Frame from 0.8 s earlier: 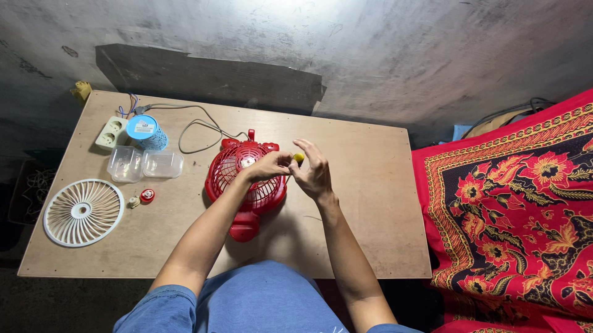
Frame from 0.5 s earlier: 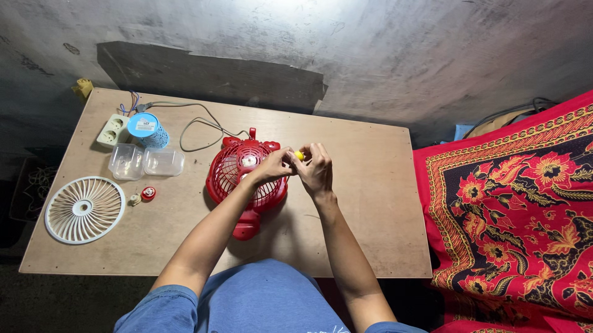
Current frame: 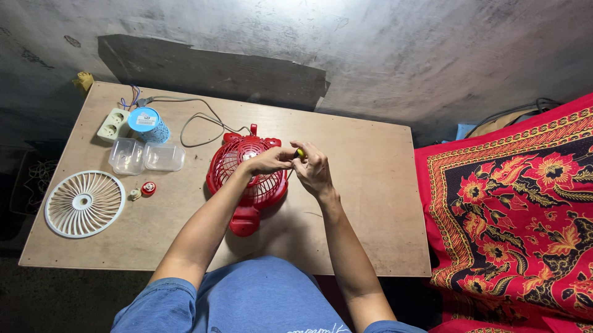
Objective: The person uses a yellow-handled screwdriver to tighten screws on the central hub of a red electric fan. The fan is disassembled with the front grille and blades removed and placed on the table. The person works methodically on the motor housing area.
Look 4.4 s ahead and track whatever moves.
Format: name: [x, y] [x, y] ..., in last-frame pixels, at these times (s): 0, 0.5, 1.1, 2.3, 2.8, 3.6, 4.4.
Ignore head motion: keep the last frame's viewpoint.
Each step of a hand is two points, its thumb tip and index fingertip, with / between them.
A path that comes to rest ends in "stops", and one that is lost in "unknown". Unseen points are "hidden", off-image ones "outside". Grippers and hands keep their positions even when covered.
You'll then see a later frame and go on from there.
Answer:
yellow and black screwdriver: [298, 155] [298, 156] [301, 156] [307, 142] [302, 133] [292, 128] [280, 127]
red electric fan body: [247, 177] [247, 177] [247, 177] [247, 177] [238, 181] [238, 182] [240, 188]
left hand: [295, 167]/[303, 162] [298, 171]/[297, 158] [294, 167]/[302, 159] [285, 163]/[289, 156] [264, 144]/[269, 134] [261, 131]/[259, 123] [256, 148]/[259, 142]
right hand: [298, 157]/[293, 144] [291, 152]/[302, 148] [302, 157]/[297, 139] [312, 135]/[322, 116] [310, 128]/[312, 128] [284, 125]/[288, 121] [270, 129]/[276, 122]

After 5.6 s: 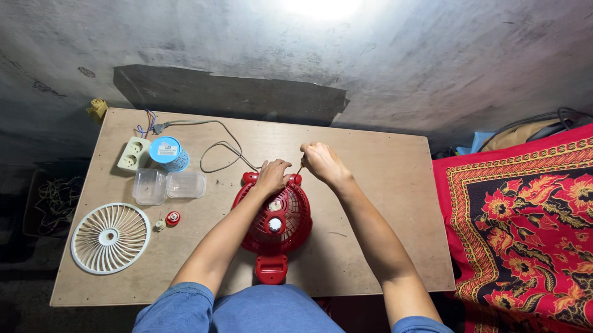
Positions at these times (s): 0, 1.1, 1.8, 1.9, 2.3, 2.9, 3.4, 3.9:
left hand: [289, 175]/[290, 164] [298, 169]/[309, 149] [308, 166]/[304, 155] [308, 168]/[304, 156] [307, 167]/[305, 166] [309, 166]/[303, 156] [302, 167]/[307, 162] [309, 169]/[304, 156]

